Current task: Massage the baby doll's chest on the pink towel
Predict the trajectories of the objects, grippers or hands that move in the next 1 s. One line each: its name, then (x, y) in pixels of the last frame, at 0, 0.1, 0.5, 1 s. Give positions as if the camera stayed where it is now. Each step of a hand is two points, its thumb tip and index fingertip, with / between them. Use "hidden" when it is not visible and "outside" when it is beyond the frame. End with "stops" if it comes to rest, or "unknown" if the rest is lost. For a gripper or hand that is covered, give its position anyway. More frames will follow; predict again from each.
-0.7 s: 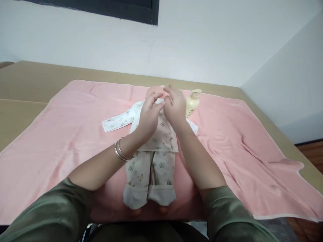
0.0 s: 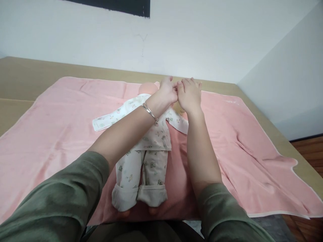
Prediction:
left hand: (172, 75)/(179, 74) (171, 78)/(178, 76) (146, 94)/(154, 87) (131, 90)/(148, 81)

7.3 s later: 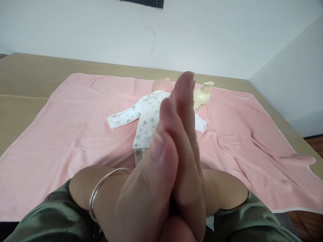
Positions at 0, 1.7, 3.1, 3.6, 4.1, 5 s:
baby doll in white patterned pajamas: (151, 133) (151, 133) (160, 135) stops

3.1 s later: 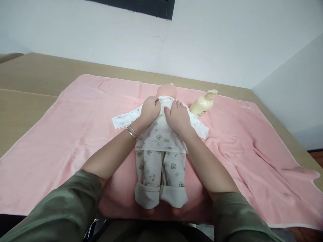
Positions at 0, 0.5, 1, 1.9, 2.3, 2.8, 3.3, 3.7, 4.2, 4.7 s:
left hand: (157, 102)/(161, 101) (161, 109)/(164, 108) (164, 108)/(160, 107) (167, 112)/(163, 103) (162, 105)/(162, 107) (163, 106)/(163, 106) (162, 112)/(161, 111) (162, 105)/(160, 103) (160, 104)/(160, 108) (161, 110)/(161, 108)
right hand: (165, 108)/(173, 100) (167, 105)/(166, 98) (169, 111)/(171, 109) (171, 106)/(171, 107) (171, 108)/(169, 110) (169, 105)/(170, 103) (168, 105)/(169, 102) (165, 108)/(168, 101) (167, 110)/(170, 107) (168, 107)/(170, 105)

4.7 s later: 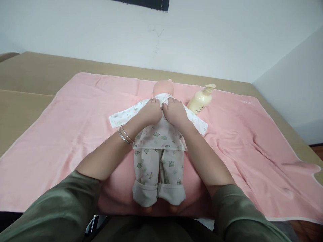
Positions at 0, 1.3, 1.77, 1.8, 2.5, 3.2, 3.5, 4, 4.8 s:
left hand: (159, 107)/(159, 105) (160, 103)/(160, 104) (160, 107)/(161, 111) (161, 108)/(161, 112) (159, 110)/(159, 111) (159, 101)/(159, 102) (160, 101)/(160, 100) (158, 100)/(158, 97) (140, 77)/(134, 59)
right hand: (165, 103)/(168, 102) (165, 105)/(169, 101) (167, 101)/(169, 100) (167, 101)/(169, 100) (166, 102)/(168, 98) (164, 106)/(164, 98) (165, 102)/(168, 97) (166, 103)/(165, 98) (158, 107)/(159, 98)

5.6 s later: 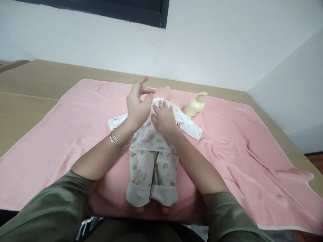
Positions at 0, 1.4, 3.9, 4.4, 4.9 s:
left hand: (149, 95)/(150, 76) (171, 82)/(188, 92) unknown
right hand: (154, 113)/(153, 105) (192, 93)/(192, 87) unknown

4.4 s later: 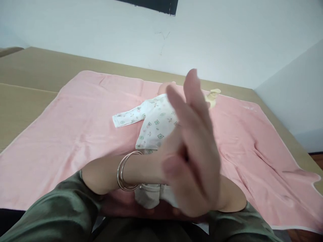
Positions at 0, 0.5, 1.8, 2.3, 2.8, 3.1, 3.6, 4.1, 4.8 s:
right hand: (162, 155)/(154, 93) (149, 147)/(144, 87) unknown

